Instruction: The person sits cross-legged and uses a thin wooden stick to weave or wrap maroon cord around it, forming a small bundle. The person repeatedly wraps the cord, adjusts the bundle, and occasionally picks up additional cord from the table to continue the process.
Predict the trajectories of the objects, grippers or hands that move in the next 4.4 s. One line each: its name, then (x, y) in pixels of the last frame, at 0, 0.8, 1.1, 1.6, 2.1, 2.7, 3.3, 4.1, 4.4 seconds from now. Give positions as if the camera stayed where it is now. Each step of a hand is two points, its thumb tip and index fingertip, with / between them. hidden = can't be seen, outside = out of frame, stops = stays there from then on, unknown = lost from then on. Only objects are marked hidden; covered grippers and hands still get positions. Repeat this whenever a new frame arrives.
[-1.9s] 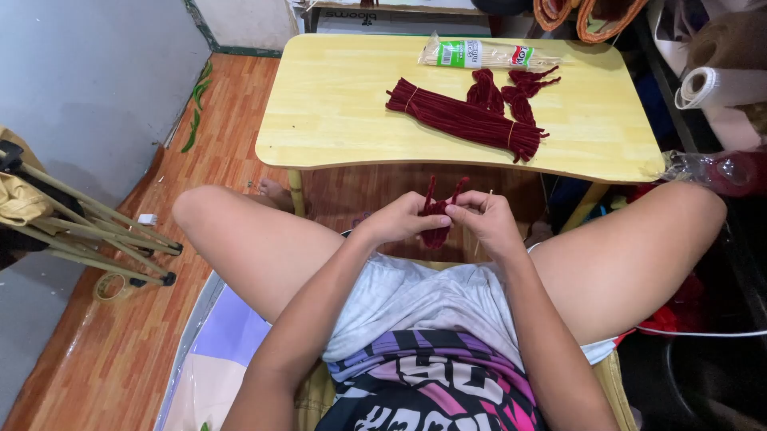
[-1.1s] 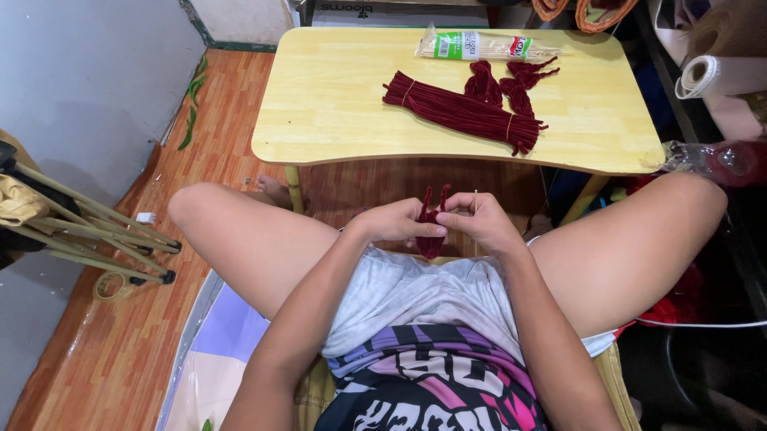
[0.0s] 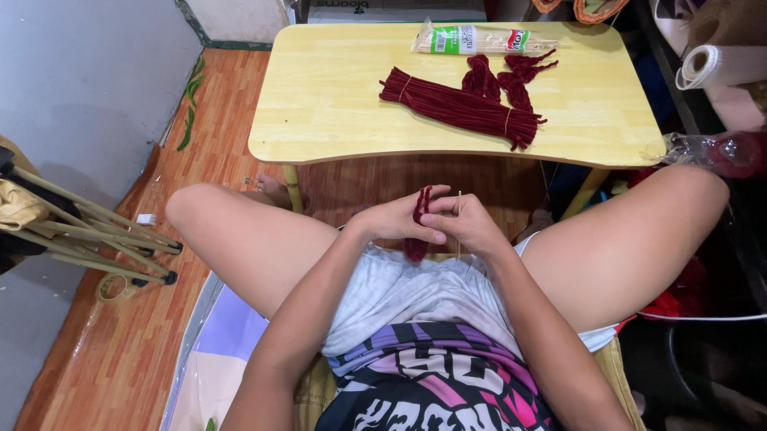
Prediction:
maroon pipe-cleaner petal: (416, 236) (421, 223) (429, 210) (431, 205) (431, 215) (451, 192) (438, 174) (416, 171) (412, 169)
thin wooden stick: (459, 224) (464, 218) (474, 211) (474, 212) (471, 214) (484, 208) (477, 214) (465, 217) (466, 216)
left hand: (444, 240)/(448, 187) (451, 216)/(450, 172) (426, 173)/(448, 168) (434, 186)/(441, 199) (434, 196)/(435, 212) (443, 200)/(451, 196) (447, 179)/(453, 188) (434, 169)/(438, 168) (428, 166)/(430, 165)
right hand: (415, 218)/(418, 213) (427, 198)/(432, 203) (438, 186)/(439, 188) (439, 185)/(442, 190) (434, 185)/(436, 190) (468, 175)/(465, 175) (466, 175)/(467, 173) (442, 184)/(444, 178) (444, 182)/(441, 179)

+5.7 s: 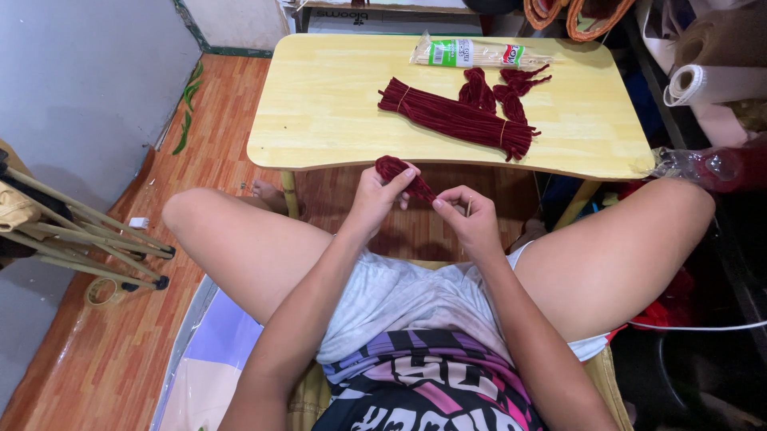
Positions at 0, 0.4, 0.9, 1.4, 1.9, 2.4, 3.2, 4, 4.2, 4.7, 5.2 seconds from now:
maroon pipe-cleaner petal: (399, 175) (397, 172) (402, 178) (407, 181) (422, 191) (419, 196) (421, 189) (414, 189) stops
thin wooden stick: (466, 213) (465, 213) (456, 220) (441, 225) hidden hidden hidden (448, 236) (447, 238) (454, 228) (460, 213)
left hand: (415, 170)/(418, 170) (411, 168)/(415, 168) (416, 174)/(418, 173) (422, 175)/(425, 173) (441, 195)/(440, 192) (432, 201)/(430, 210) (440, 186)/(439, 184) (428, 184)/(430, 180) stops
right hand: (434, 202)/(437, 199) (432, 207)/(436, 203) (435, 209)/(434, 215) (422, 217)/(423, 222) (448, 198)/(446, 205) (431, 210)/(431, 213) (449, 198)/(444, 197) (429, 201)/(429, 206) (429, 201)/(431, 206) (427, 195)/(433, 200) (438, 203)/(438, 198)

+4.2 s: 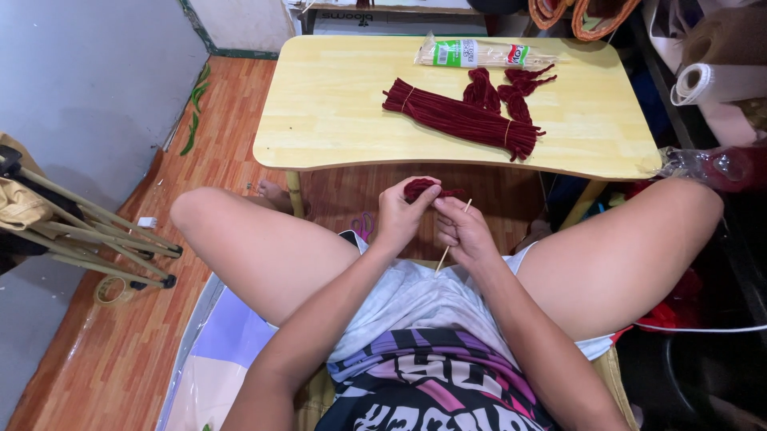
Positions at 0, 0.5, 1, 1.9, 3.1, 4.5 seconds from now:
thin wooden stick: (453, 237) (460, 228) (466, 212) (454, 240) (455, 243) (453, 237)
left hand: (438, 186)/(439, 181) (439, 184)/(438, 179) (437, 183)/(435, 183) (443, 208)/(445, 198) (443, 214)/(448, 211) (441, 203)/(440, 203)
right hand: (435, 201)/(436, 205) (433, 194)/(439, 199) (444, 202)/(444, 197) (438, 214)/(435, 213) (444, 220)/(438, 218) (434, 205)/(428, 221)

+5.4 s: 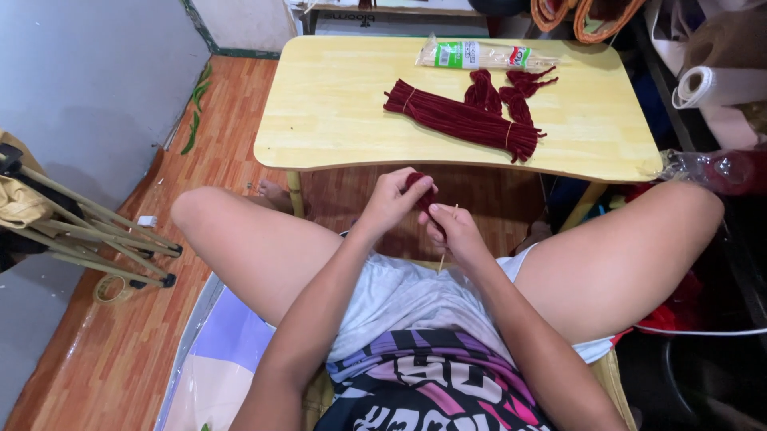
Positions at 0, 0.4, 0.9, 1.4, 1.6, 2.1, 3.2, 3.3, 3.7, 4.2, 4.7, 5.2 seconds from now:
left hand: (433, 178)/(430, 197) (417, 163)/(426, 198) (422, 163)/(435, 196) (419, 172)/(429, 173) (421, 171)/(434, 171) (424, 173)/(435, 182) (429, 178)/(436, 182) (430, 181)/(436, 182) (436, 185)/(436, 179) (434, 183)/(437, 180) (431, 177)/(431, 180) (425, 183)/(429, 183)
right hand: (431, 204)/(422, 220) (423, 212)/(420, 228) (420, 214)/(425, 226) (437, 195)/(431, 219) (437, 205)/(433, 219) (442, 195)/(428, 207) (426, 209)/(427, 221) (426, 207)/(429, 222) (430, 205)/(430, 224) (427, 207)/(433, 229) (434, 206)/(442, 228) (430, 213)/(442, 231)

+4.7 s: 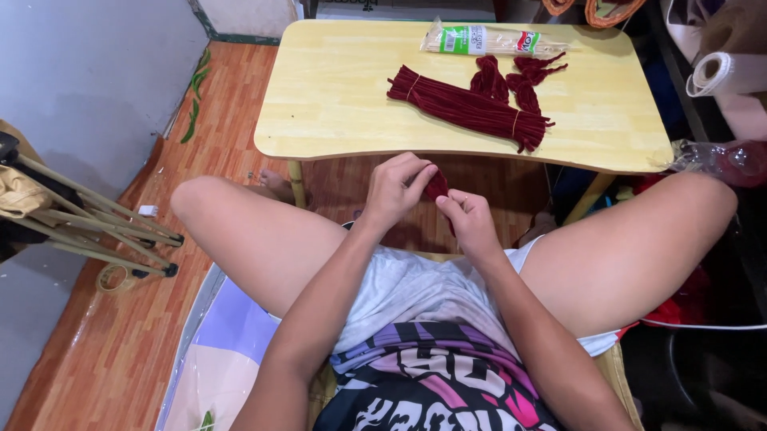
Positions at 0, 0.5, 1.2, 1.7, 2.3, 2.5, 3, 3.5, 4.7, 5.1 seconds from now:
maroon pipe-cleaner petal: (435, 186) (431, 190) (445, 170) (444, 177) (430, 177) (434, 182) (435, 182) (433, 181) (437, 185) (430, 181)
thin wooden stick: hidden hidden hidden hidden (458, 223) (453, 233) (456, 230) (458, 228) (463, 221) (465, 209)
left hand: (435, 167)/(435, 171) (429, 174)/(433, 174) (445, 178)/(444, 172) (441, 187)/(439, 179) (429, 165)/(439, 172) (441, 175)/(460, 178) (447, 178)/(450, 176) (429, 162)/(439, 170) (433, 168)/(446, 155) (412, 150)/(435, 166)
right hand: (438, 198)/(446, 220) (434, 205)/(446, 223) (436, 190)/(439, 209) (447, 189)/(448, 197) (446, 188)/(430, 193) (429, 199)/(426, 204) (433, 201)/(440, 209) (433, 198)/(440, 209) (446, 192)/(442, 202) (436, 198)/(439, 196)

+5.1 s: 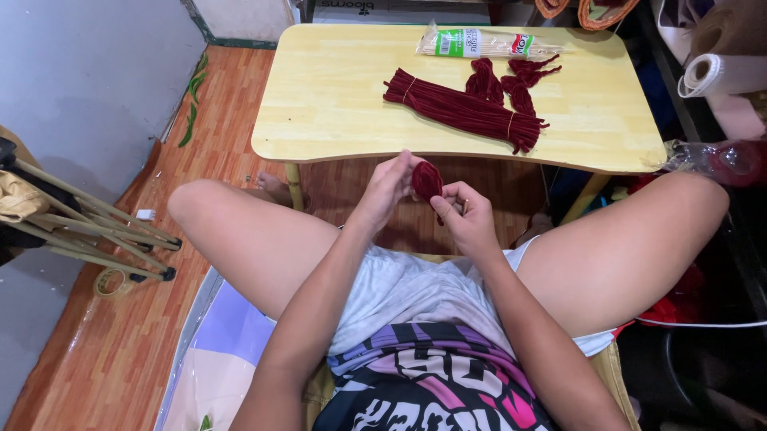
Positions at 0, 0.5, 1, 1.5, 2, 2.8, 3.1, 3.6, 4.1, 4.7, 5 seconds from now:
maroon pipe-cleaner petal: (427, 182) (425, 181) (426, 168) (438, 166) (448, 176) (446, 177) (452, 177) (454, 177) (449, 176) (450, 176) (458, 184)
thin wooden stick: (461, 210) (463, 208) (464, 206) (468, 209) (475, 215) (473, 216) (476, 216) (468, 218) (470, 217) (480, 215) (483, 212)
left hand: (408, 151)/(432, 167) (418, 163)/(424, 171) (436, 178)/(436, 172) (448, 185)/(448, 186) (448, 192)/(447, 199) (445, 193)/(446, 197) (446, 194)/(447, 201) (447, 195)/(445, 203) (439, 190)/(436, 204) (441, 188)/(434, 203) (447, 192)/(442, 207)
right hand: (433, 198)/(435, 197) (431, 197)/(430, 203) (437, 195)/(435, 199) (444, 189)/(438, 204) (455, 183)/(453, 185) (457, 182)/(452, 182) (462, 183)/(460, 182) (468, 181)/(459, 187) (455, 183)/(451, 184) (474, 173)/(458, 181) (478, 172)/(464, 182)

